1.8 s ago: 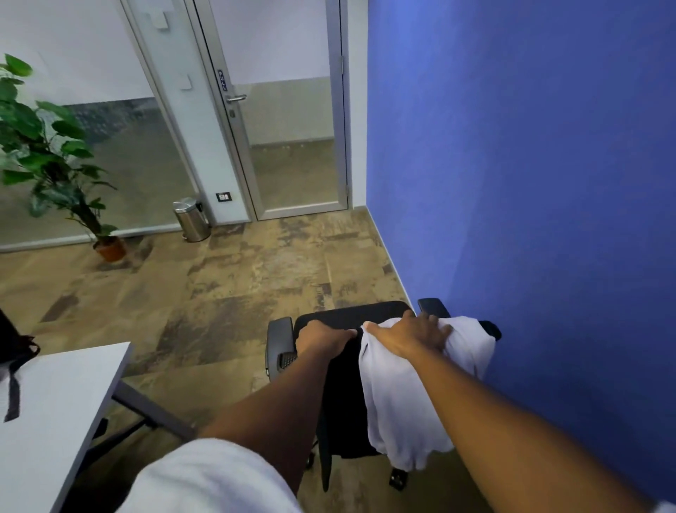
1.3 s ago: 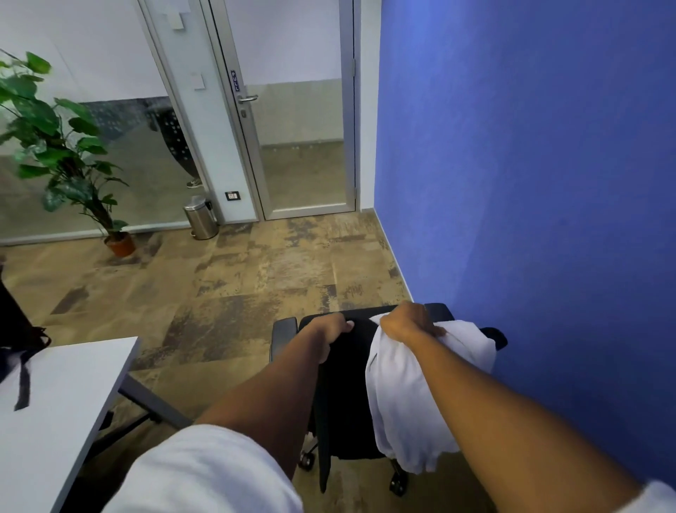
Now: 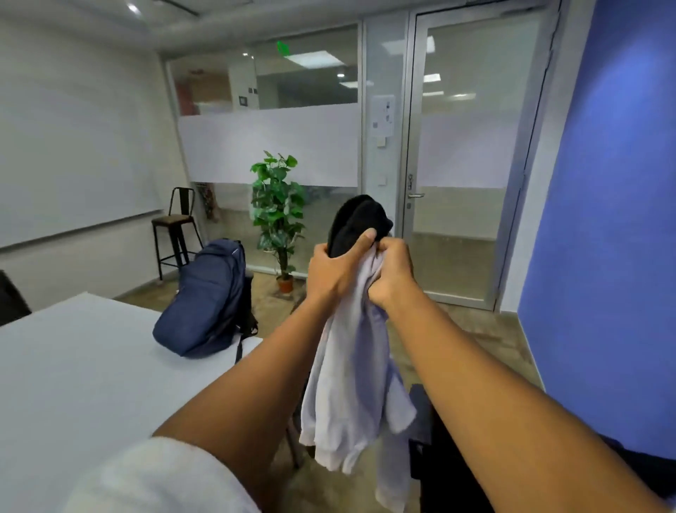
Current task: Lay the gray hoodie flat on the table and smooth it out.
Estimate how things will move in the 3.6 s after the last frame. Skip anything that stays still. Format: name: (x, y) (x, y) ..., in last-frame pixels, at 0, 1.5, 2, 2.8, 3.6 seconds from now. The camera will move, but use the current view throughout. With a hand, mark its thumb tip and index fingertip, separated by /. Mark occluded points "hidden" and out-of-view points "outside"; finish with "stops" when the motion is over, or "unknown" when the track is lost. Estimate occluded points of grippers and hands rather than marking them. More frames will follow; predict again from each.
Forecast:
light gray sweatshirt: (354, 365) outside outside outside outside
black garment: (343, 249) outside outside hidden outside
left hand: (373, 231)/(349, 246) outside outside outside outside
right hand: (373, 245)/(359, 240) outside outside outside outside

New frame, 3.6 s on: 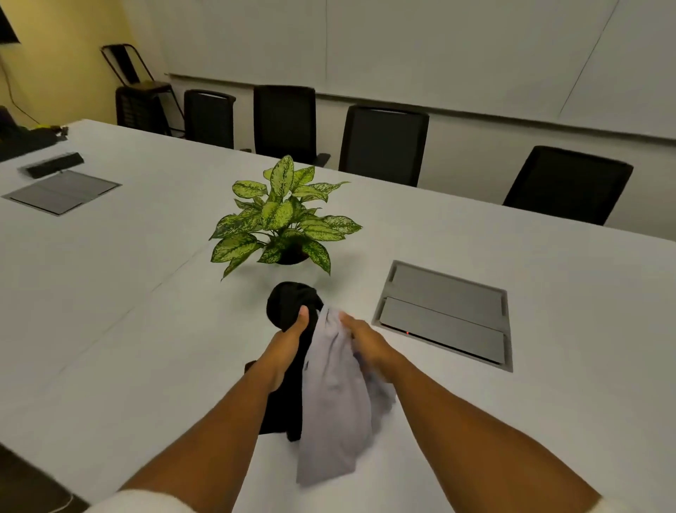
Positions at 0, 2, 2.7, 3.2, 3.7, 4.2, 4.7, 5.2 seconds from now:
light gray sweatshirt: (338, 397) (470, 334) outside outside outside outside (673, 431) (602, 260)
black garment: (283, 376) (296, 393) stops
left hand: (307, 301)/(314, 329) (552, 139)/(556, 214) outside outside outside outside (601, 189)/(556, 221) outside
right hand: (339, 318)/(339, 329) (544, 215)/(518, 220) outside outside outside outside outside outside

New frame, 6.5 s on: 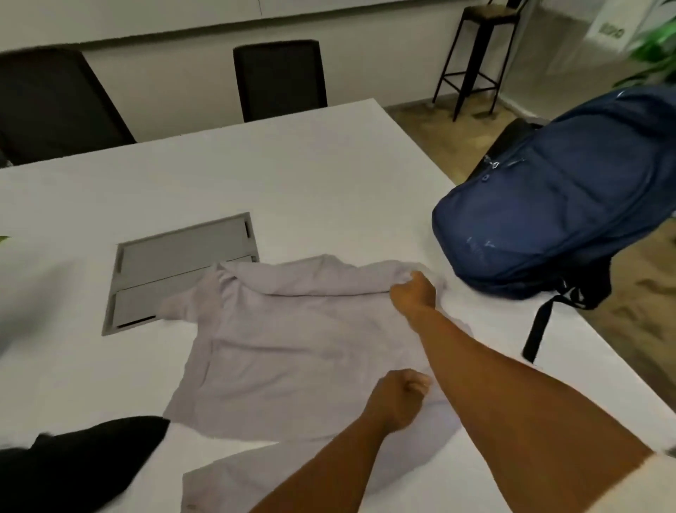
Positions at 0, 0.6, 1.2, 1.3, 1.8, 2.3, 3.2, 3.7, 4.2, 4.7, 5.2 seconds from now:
light gray sweatshirt: (312, 354) (332, 357) (333, 366) (333, 367) (334, 367) (334, 364) (316, 387) (322, 410) (320, 406) stops
left hand: (416, 385)/(427, 392) (316, 396)/(296, 371) (332, 468)/(324, 452) (334, 470)/(327, 465) (314, 447)/(312, 437) (286, 393)/(280, 379) (238, 443)/(206, 422) (252, 474)/(240, 438) (240, 459)/(226, 424) stops
right hand: (395, 288)/(412, 272) (335, 395)/(367, 359) (355, 429)/(373, 430) (365, 418)/(382, 432) (397, 450)/(397, 436) (329, 408)/(335, 390) (293, 431)/(308, 394) (295, 449)/(310, 417) (260, 452)/(271, 414) (340, 405)/(349, 380) (315, 422)/(321, 397)

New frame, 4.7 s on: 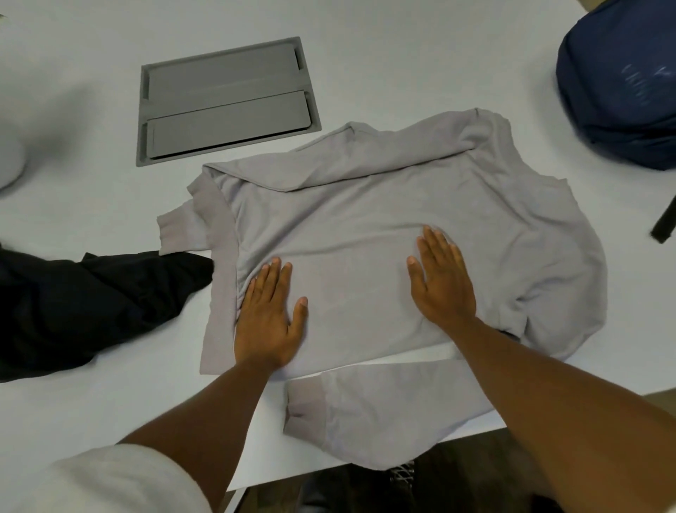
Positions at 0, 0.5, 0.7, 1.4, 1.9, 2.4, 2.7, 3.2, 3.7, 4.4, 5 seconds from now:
light gray sweatshirt: (386, 259) (386, 256) (393, 256) (387, 251) (384, 257) (390, 260) (397, 258) (393, 258) (400, 258) (407, 259) (401, 262)
left hand: (300, 299)/(283, 264) (302, 299)/(283, 263) (302, 298)/(283, 265) (302, 298)/(283, 264) (360, 294)/(354, 259) (455, 285)/(438, 252) (461, 287)/(441, 252) (463, 290)/(444, 253) (561, 364)/(549, 335) (583, 359)/(574, 371) (461, 266)/(444, 240)
right hand: (414, 260)/(424, 238) (383, 274)/(389, 252) (310, 295)/(313, 266) (394, 266)/(414, 239) (417, 259)/(426, 247) (529, 281)/(568, 269) (565, 296)/(592, 280) (556, 303)/(585, 277) (565, 313)/(572, 306) (596, 314)/(575, 301) (476, 262)/(468, 244)

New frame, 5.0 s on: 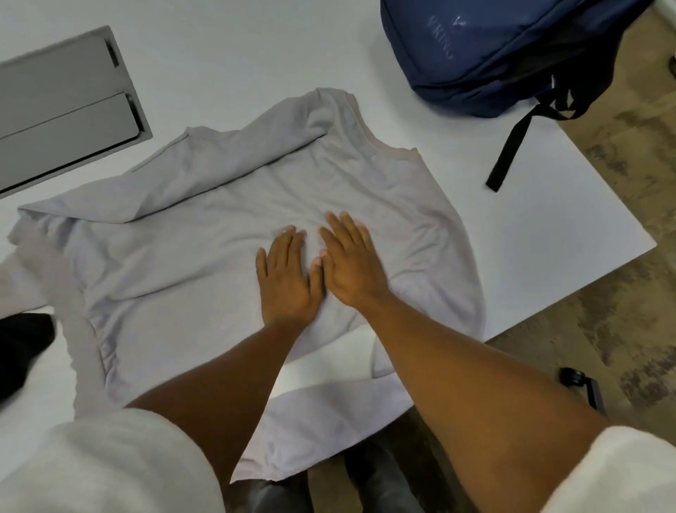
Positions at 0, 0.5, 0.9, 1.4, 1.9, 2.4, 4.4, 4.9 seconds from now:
light gray sweatshirt: (254, 270) (263, 265) (244, 257) (233, 242) (230, 247) (213, 235) (227, 219) (228, 213)
left hand: (314, 259)/(297, 235) (210, 232)/(196, 221) (166, 216)/(149, 198) (90, 185)/(77, 175) (106, 181)/(102, 213) (39, 117)/(93, 165) (71, 161)/(80, 181) (63, 183)/(67, 187)
right hand: (324, 253)/(324, 232) (274, 218)/(279, 205) (235, 191)/(239, 164) (185, 125)/(195, 117) (166, 149)/(158, 134) (88, 116)/(99, 107) (214, 127)/(227, 135) (195, 99)/(203, 104)

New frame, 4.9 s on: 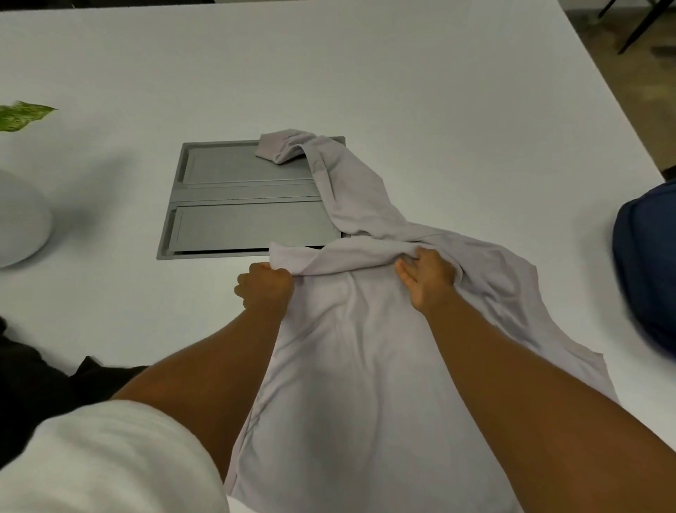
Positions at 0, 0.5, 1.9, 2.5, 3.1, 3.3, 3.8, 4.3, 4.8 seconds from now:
light gray sweatshirt: (401, 365) (405, 362) (396, 363) (384, 383) (381, 401) (380, 415) (383, 439) (387, 436) (381, 430)
left hand: (272, 275)/(268, 273) (286, 267)/(284, 265) (283, 343)/(257, 312) (288, 399)/(277, 365) (291, 444)/(267, 397) (289, 486)/(279, 436) (286, 504)/(257, 447) (290, 504)/(261, 444) (273, 429)/(266, 406)
right hand: (414, 250)/(412, 248) (352, 257)/(352, 278) (330, 336)/(341, 307) (346, 392)/(365, 366) (349, 447)/(399, 413) (350, 466)/(401, 431) (368, 509)/(420, 474) (306, 486)/(314, 443) (335, 416)/(347, 396)

